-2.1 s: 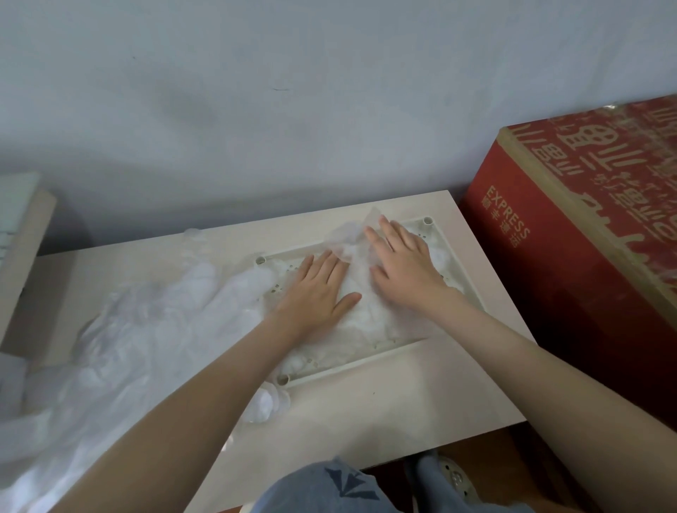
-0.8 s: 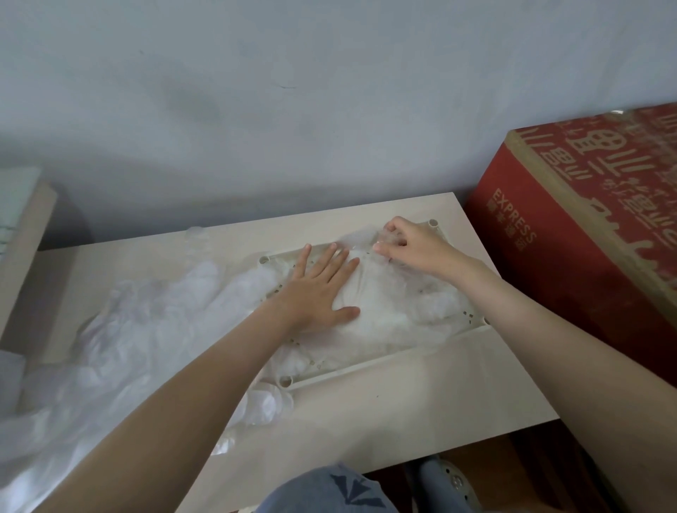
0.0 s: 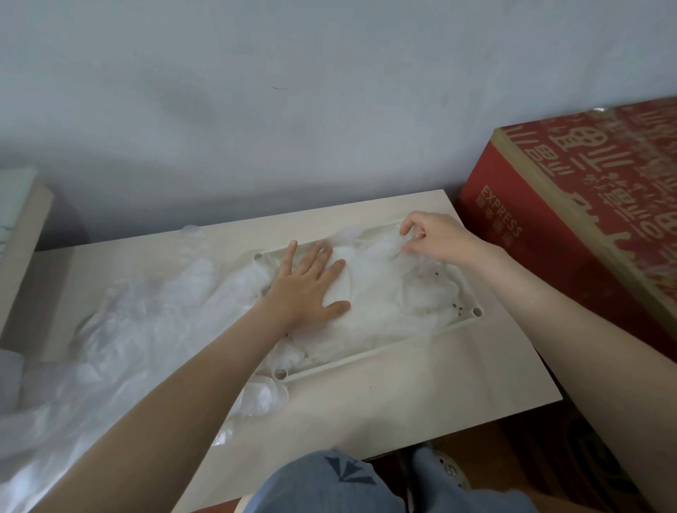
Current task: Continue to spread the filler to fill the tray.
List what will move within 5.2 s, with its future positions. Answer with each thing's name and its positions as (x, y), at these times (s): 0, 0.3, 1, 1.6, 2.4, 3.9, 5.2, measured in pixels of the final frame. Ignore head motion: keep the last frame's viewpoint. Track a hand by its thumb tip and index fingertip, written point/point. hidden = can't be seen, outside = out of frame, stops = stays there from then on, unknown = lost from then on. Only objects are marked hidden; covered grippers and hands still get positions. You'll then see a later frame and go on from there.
clear plastic glove: (379, 283) (375, 288) (376, 287) (374, 290) (369, 310) stops
clear plastic glove: hidden hidden hidden hidden hidden (169, 361) (275, 284)
left hand: (351, 297)/(343, 252) (348, 293)/(325, 276) (347, 290)/(345, 254) (347, 298)/(341, 251) (315, 252)/(328, 226) (138, 362)/(109, 344) (274, 246)/(259, 223)
right hand: (403, 246)/(402, 235) (394, 247)/(389, 228) (397, 289)/(385, 246) (407, 313)/(399, 269) (397, 248)/(395, 223) (248, 323)/(243, 304) (347, 202)/(316, 244)

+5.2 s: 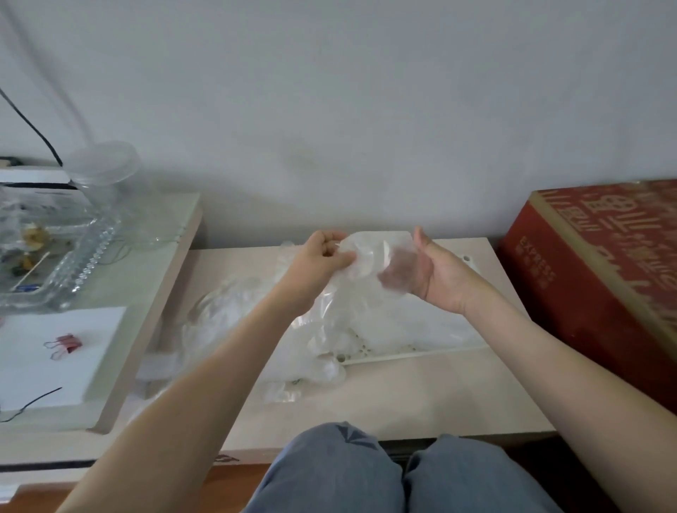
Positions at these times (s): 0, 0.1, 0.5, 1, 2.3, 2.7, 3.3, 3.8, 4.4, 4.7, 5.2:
clear plastic glove: (354, 280) (364, 281) (379, 309) (409, 293) (396, 287) (388, 305) (412, 316) (411, 305) (426, 297) (418, 294) (405, 297)
left hand: (357, 254)/(347, 240) (366, 257)/(356, 240) (387, 247)/(395, 265) (392, 261)/(383, 264) (400, 260)/(401, 271) (396, 277)/(401, 284) (374, 290)/(382, 294) (389, 278)/(397, 283) (379, 277)/(390, 279) (373, 279)/(381, 282) (377, 291)/(399, 288)
right hand: (411, 229)/(387, 254) (421, 224)/(383, 256) (406, 265)/(393, 252) (429, 261)/(411, 249) (416, 266)/(421, 246) (408, 261)/(401, 265) (432, 279)/(431, 278) (420, 286)/(422, 255) (436, 272)/(426, 272) (436, 267)/(427, 274) (425, 283)/(412, 273)

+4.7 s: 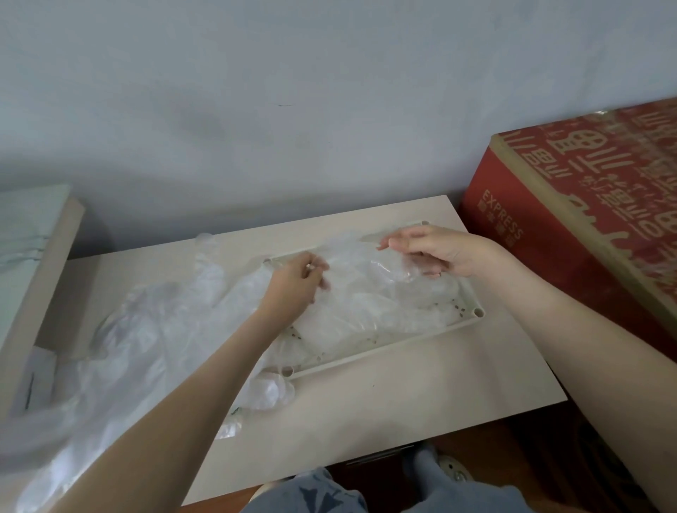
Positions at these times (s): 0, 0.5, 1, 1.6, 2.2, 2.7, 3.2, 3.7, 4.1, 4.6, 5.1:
clear plastic glove: (370, 277) (355, 285) (362, 298) (372, 290) (370, 281) (371, 284) (367, 288) (362, 289) (363, 286) (337, 310) (337, 310)
left hand: (316, 266)/(326, 269) (321, 282)/(345, 276) (338, 252)/(352, 252) (316, 276)/(327, 275) (312, 268)/(313, 270) (319, 254)/(319, 271) (324, 253)/(321, 265) (345, 290)/(337, 279) (349, 287)/(343, 262) (297, 275)/(289, 258) (186, 342)/(186, 336)
right hand: (387, 244)/(379, 251) (377, 265)/(361, 253) (379, 242)/(351, 243) (400, 256)/(405, 258) (395, 260)/(394, 255) (400, 257)/(398, 253) (361, 290)/(349, 266) (358, 295)/(349, 262) (377, 276)/(375, 245) (363, 271)/(351, 250) (231, 336)/(220, 310)

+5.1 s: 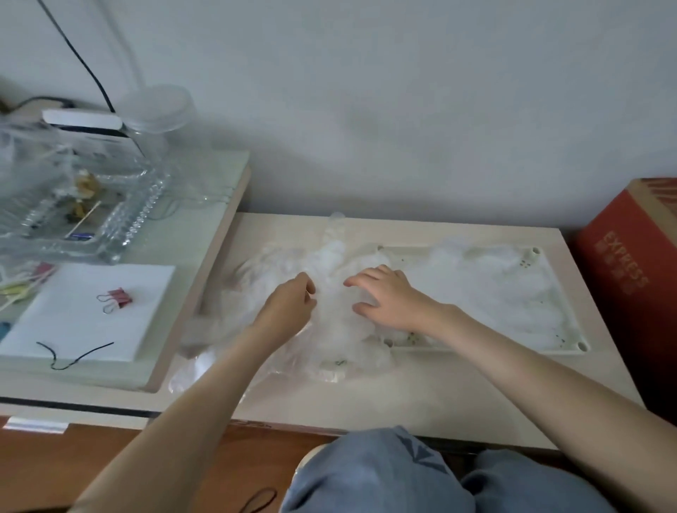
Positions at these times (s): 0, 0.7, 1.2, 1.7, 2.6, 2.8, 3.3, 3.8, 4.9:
clear plastic glove: (328, 312) (346, 284) (428, 265) (466, 295) (475, 289) (472, 293) (474, 298) (469, 298) (475, 296)
left hand: (310, 297)/(309, 292) (346, 242)/(338, 231) (409, 251)/(399, 249) (444, 255)/(442, 263) (493, 250)/(483, 268) (478, 253)/(467, 271) (441, 254)/(429, 268) (439, 249)/(422, 264) (446, 242)/(437, 261)
right hand: (352, 301)/(343, 278) (360, 278)/(354, 269) (462, 257)/(458, 254) (503, 274)/(508, 276) (472, 281)/(474, 264) (491, 276)/(493, 285) (527, 269)/(528, 277) (507, 273)/(512, 276) (528, 294)/(535, 288)

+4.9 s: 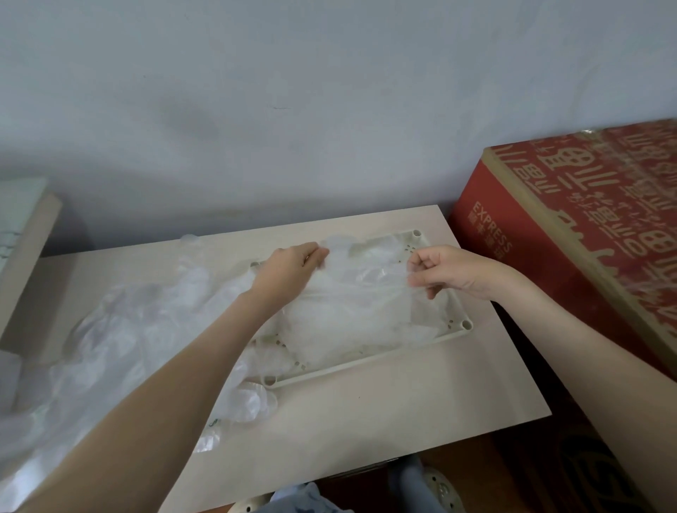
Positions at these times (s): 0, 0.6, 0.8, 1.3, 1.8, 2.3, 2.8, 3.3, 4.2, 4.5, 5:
clear plastic glove: (360, 298) (368, 294) (368, 290) (371, 290) (359, 298) (356, 296) (366, 294) (370, 291) (360, 293) (326, 342) (326, 342)
left hand: (320, 245)/(316, 268) (314, 251)/(305, 273) (319, 248)/(313, 267) (354, 233)/(347, 261) (325, 262)/(316, 282) (319, 252)/(305, 252) (352, 295)/(342, 287) (353, 298)/(341, 262) (349, 279)/(332, 250) (242, 305)/(213, 276) (144, 395)/(129, 390)
right hand: (408, 284)/(413, 277) (431, 267)/(423, 261) (440, 260)/(429, 255) (387, 251)/(390, 267) (386, 252)/(395, 249) (380, 278)/(384, 258) (382, 287)/(387, 280) (394, 262)/(396, 261) (381, 281)/(381, 263) (323, 285)/(317, 262) (201, 357)/(189, 331)

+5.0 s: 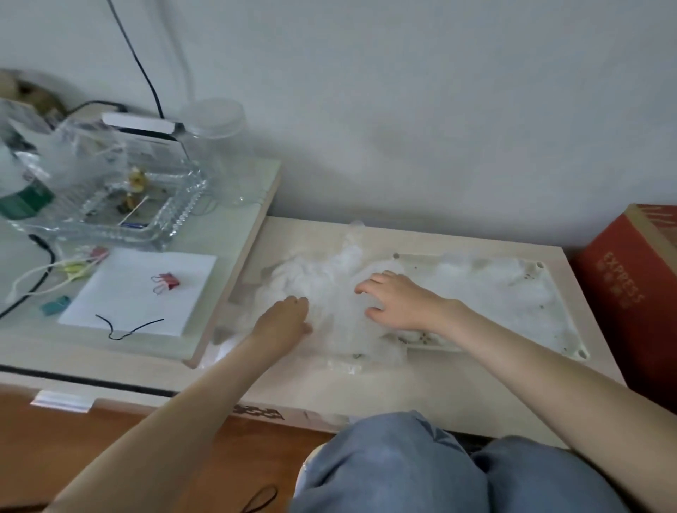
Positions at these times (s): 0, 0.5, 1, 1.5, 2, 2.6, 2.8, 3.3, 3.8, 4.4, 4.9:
clear plastic glove: (328, 312) (334, 317) (342, 307) (343, 307) (383, 288) (480, 277) (474, 272) (510, 285) (506, 302) (490, 299) (476, 303)
left hand: (309, 323)/(300, 316) (317, 287)/(313, 301) (308, 312)/(287, 305) (316, 265)/(318, 269) (376, 237)/(377, 245) (484, 232)/(467, 244) (513, 246)/(509, 252) (480, 259)/(495, 243) (454, 268)/(455, 272) (429, 274)/(436, 276) (436, 269)/(446, 268)
right hand: (365, 305)/(353, 286) (370, 301)/(363, 283) (396, 278)/(386, 260) (367, 271)/(369, 276) (407, 243)/(386, 249) (499, 239)/(492, 243) (507, 247)/(470, 242) (551, 255)/(500, 260) (523, 283)/(522, 290) (525, 257)/(528, 248) (468, 256)/(460, 257)

